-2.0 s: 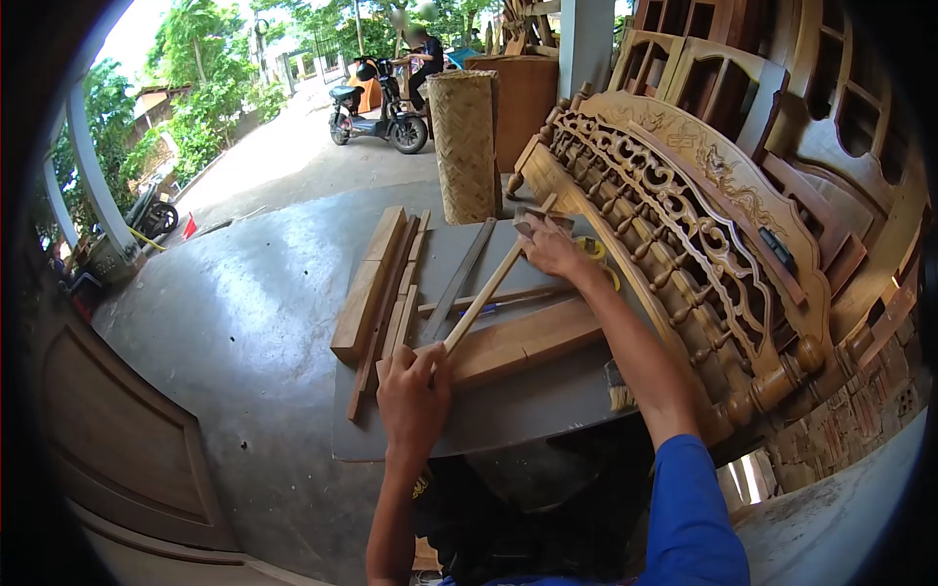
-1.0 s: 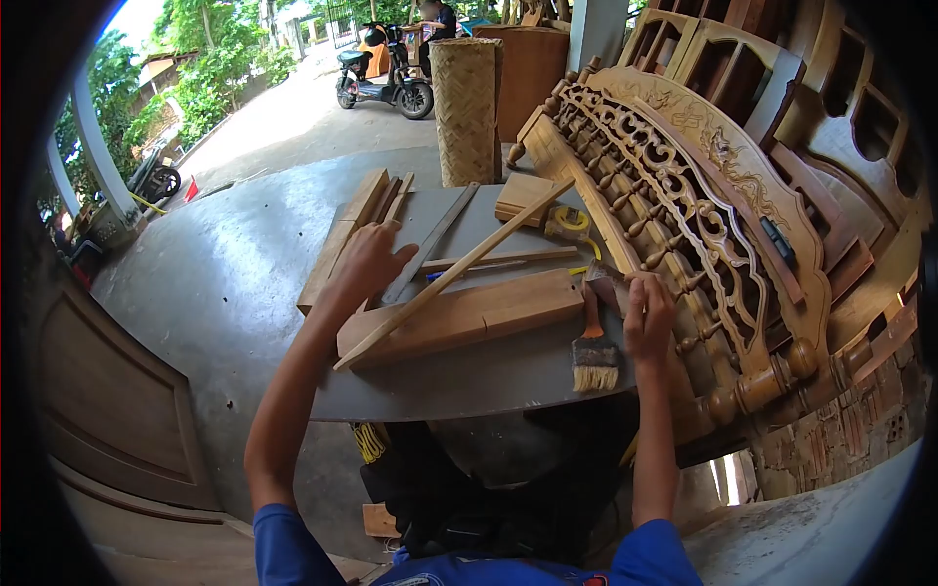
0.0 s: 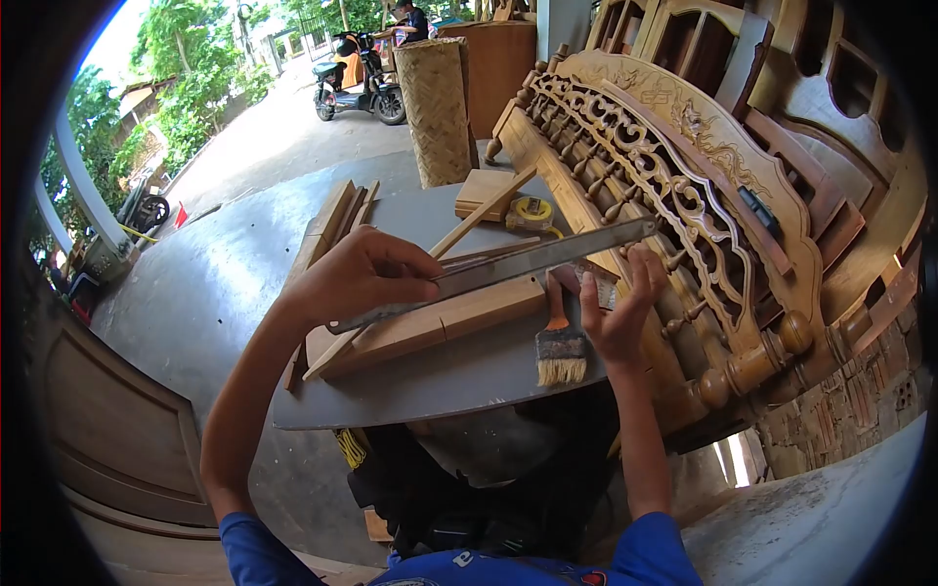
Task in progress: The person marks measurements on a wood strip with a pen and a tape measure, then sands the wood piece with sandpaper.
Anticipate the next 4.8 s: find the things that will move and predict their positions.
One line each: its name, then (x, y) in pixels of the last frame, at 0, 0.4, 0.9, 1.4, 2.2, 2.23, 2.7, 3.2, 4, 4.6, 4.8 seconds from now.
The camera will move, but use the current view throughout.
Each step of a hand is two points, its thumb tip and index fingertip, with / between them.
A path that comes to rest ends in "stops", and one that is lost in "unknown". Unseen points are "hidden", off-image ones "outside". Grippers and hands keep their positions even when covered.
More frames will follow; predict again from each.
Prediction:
long thin pointed wood strip: (421, 264) (421, 264) (417, 270) (379, 309) (407, 305) (408, 303) (416, 289) (407, 282) (403, 284) (405, 282) (388, 287)
metal hacksaw blade: (495, 272) (540, 199) (587, 217) (530, 226) (583, 260) (585, 261) (627, 235) (614, 184) (522, 201) (475, 216) (451, 220)
folded brown sandpaper: (579, 281) (582, 286) (591, 283) (578, 280) (597, 301) (599, 301) (606, 294) (606, 246) (411, 234) stops
left hand: (429, 292)/(435, 279) (495, 266)/(499, 265) (488, 216)/(476, 211) (433, 299)/(431, 282) (475, 334)/(457, 275) (478, 332)/(459, 273) (483, 316)/(465, 259) (481, 301)/(460, 254) (465, 262)/(467, 256) (469, 261)/(466, 249) (453, 262)/(448, 254)
right hand: (592, 277)/(630, 250) (576, 295)/(596, 249) (564, 300)/(547, 284) (516, 321)/(510, 293) (581, 368)/(578, 350) (583, 371)/(581, 353) (633, 329)/(622, 315) (615, 270)/(610, 264) (539, 248)/(537, 225) (493, 266)/(489, 222) (477, 269)/(470, 222)

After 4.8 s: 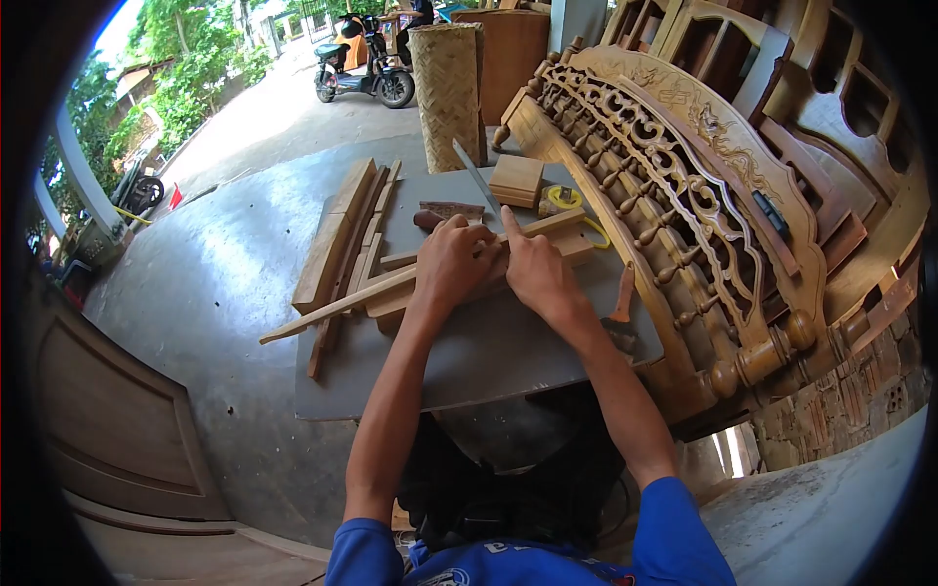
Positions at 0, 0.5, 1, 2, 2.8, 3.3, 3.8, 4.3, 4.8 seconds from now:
metal hacksaw blade: (492, 204) (521, 258) (493, 211) (539, 281) (491, 212) (543, 285) (495, 214) (570, 301) (564, 277)
left hand: (495, 246)/(489, 238) (491, 244)/(486, 239) (486, 241)/(483, 238) (490, 245)/(487, 240) (492, 246)/(484, 246) (490, 243)/(479, 249) (493, 243)/(483, 249) (518, 269)/(500, 246) (511, 251)/(494, 228)
right hand: (520, 254)/(513, 207) (557, 338)/(550, 274) (520, 262)/(510, 211) (572, 360)/(571, 304) (516, 261)/(506, 212) (600, 389)/(584, 322) (515, 268)/(511, 222) (596, 400)/(599, 340) (586, 357)/(591, 304)

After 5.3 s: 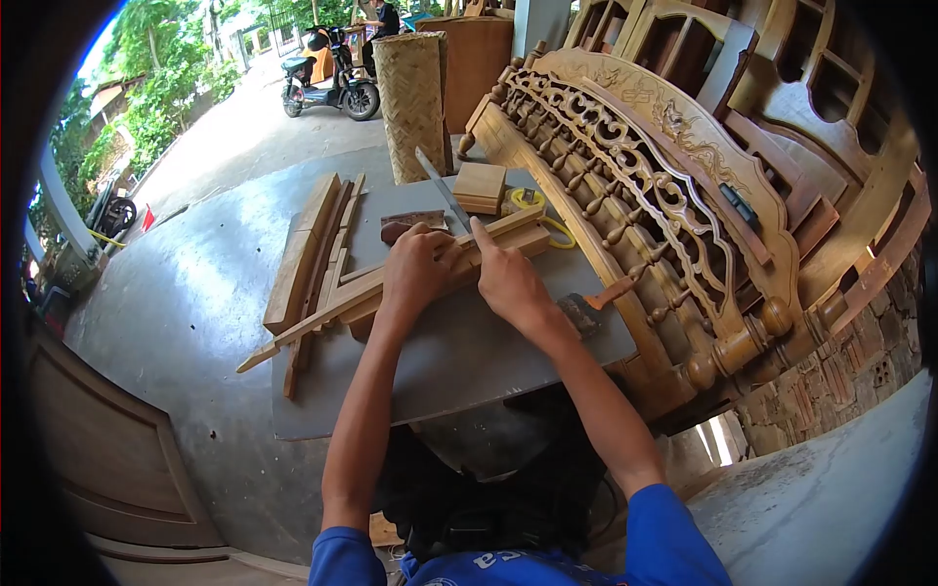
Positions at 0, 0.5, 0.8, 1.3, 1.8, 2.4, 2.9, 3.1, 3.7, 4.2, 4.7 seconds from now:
metal hacksaw blade: (465, 218) (456, 219) (502, 288) (492, 280) (480, 237) (449, 218) (613, 258) (520, 273) (508, 303) (449, 220) (536, 313)
left hand: (455, 248)/(451, 241) (456, 249)/(452, 239) (454, 247)/(450, 241) (455, 247)/(449, 239) (469, 266)/(464, 258) (451, 252)/(445, 245) (450, 251)/(448, 245) (452, 255)/(450, 247) (452, 254)/(451, 248) (452, 260)/(452, 249) (451, 248)/(449, 246)
right hand: (493, 266)/(483, 221) (485, 270)/(478, 224) (554, 380)/(535, 313) (543, 368)/(522, 305) (502, 290)/(493, 243) (487, 274)/(472, 228) (630, 383)/(637, 320) (561, 365)/(560, 305) (575, 414)/(550, 351) (480, 281)/(469, 227) (586, 439)/(575, 373)

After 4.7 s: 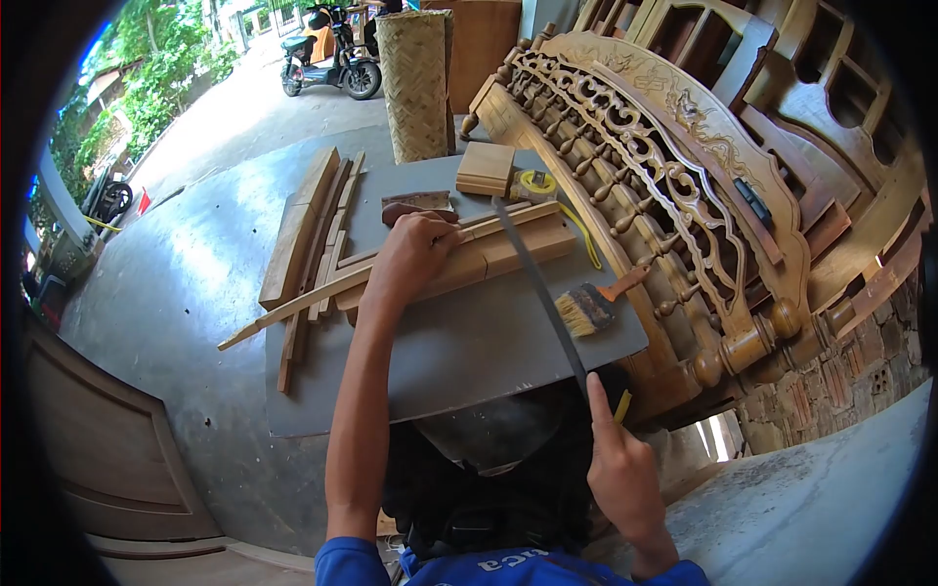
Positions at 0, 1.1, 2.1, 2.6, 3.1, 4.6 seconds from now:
metal hacksaw blade: (551, 308) (470, 225) (520, 261) (516, 304) (471, 222) (480, 236)
right hand: (599, 442)/(592, 375) (507, 297)/(491, 236) (557, 368)/(556, 301) (568, 427)/(561, 370) (496, 287)/(493, 231) (521, 316)/(511, 255)

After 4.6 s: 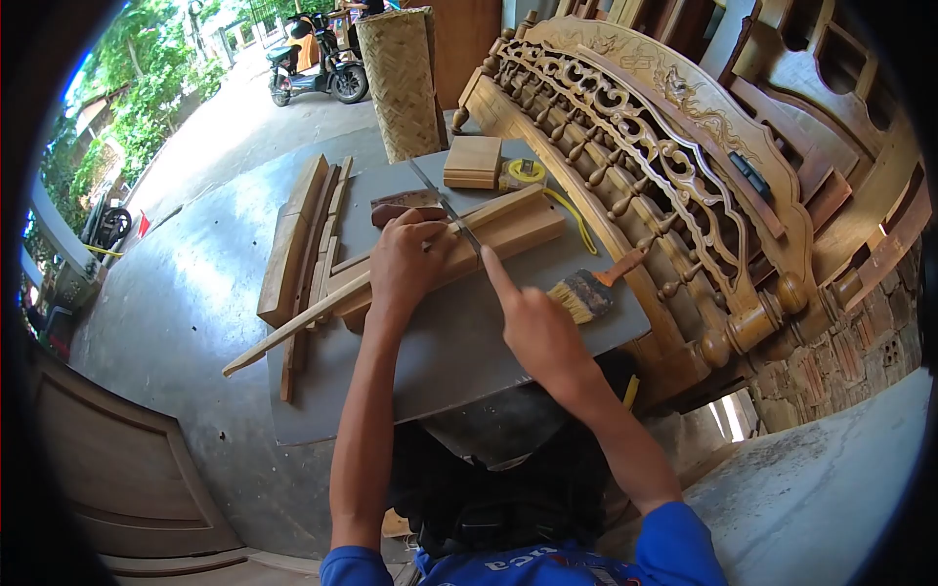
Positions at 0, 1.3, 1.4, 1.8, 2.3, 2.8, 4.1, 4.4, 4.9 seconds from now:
long thin pointed wood strip: (378, 274) (395, 264) (393, 265) (394, 266) (390, 268) (387, 271) (391, 262) (388, 265) (382, 267)
metal hacksaw blade: (466, 231) (514, 299) (513, 299) (511, 296) (454, 196) (452, 201) (500, 278) (454, 200) (495, 281)
right hand: (515, 309)/(499, 248) (567, 426)/(562, 362) (567, 428)/(562, 363) (566, 425)/(558, 359) (480, 268)/(479, 215) (483, 259)/(480, 209) (544, 396)/(535, 332) (484, 267)/(475, 209) (544, 393)/(529, 324)

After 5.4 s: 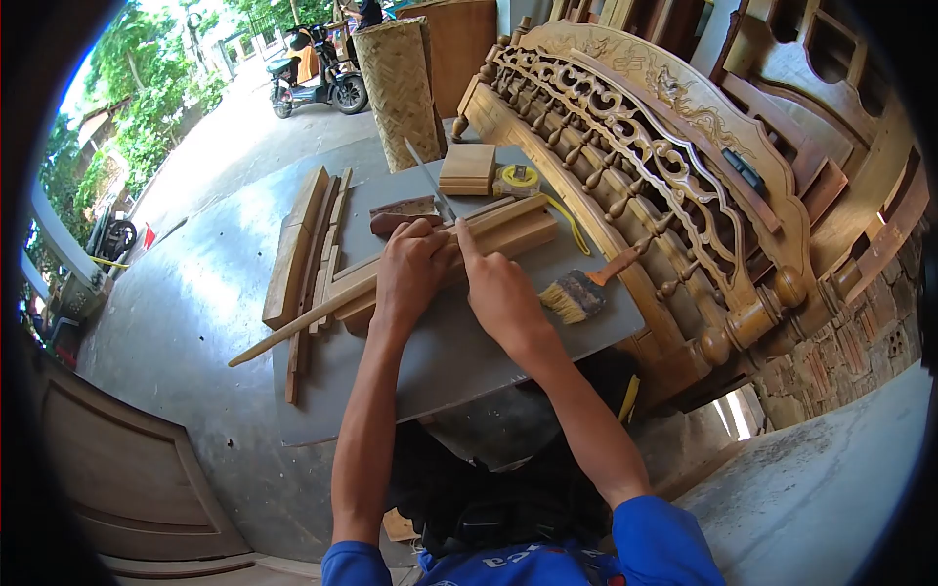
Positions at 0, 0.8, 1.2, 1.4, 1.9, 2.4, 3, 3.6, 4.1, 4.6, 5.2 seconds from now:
long thin pointed wood strip: (383, 278) (384, 275) (388, 267) (392, 269) (403, 261) (392, 263) (387, 271) (391, 268) (395, 267) (384, 271) (370, 271)
metal hacksaw blade: (448, 208) (467, 244) (470, 205) (510, 265) (506, 296) (500, 296) (454, 212) (519, 277) (500, 299) (444, 201) (473, 122)
right hand: (481, 275)/(471, 218) (506, 325)/(494, 263) (499, 303)/(498, 236) (545, 370)/(545, 305) (552, 419)/(547, 354) (556, 426)/(543, 364) (483, 275)/(471, 217) (553, 381)/(554, 319) (549, 414)/(535, 353) (467, 245)/(461, 204) (491, 182)/(495, 138)

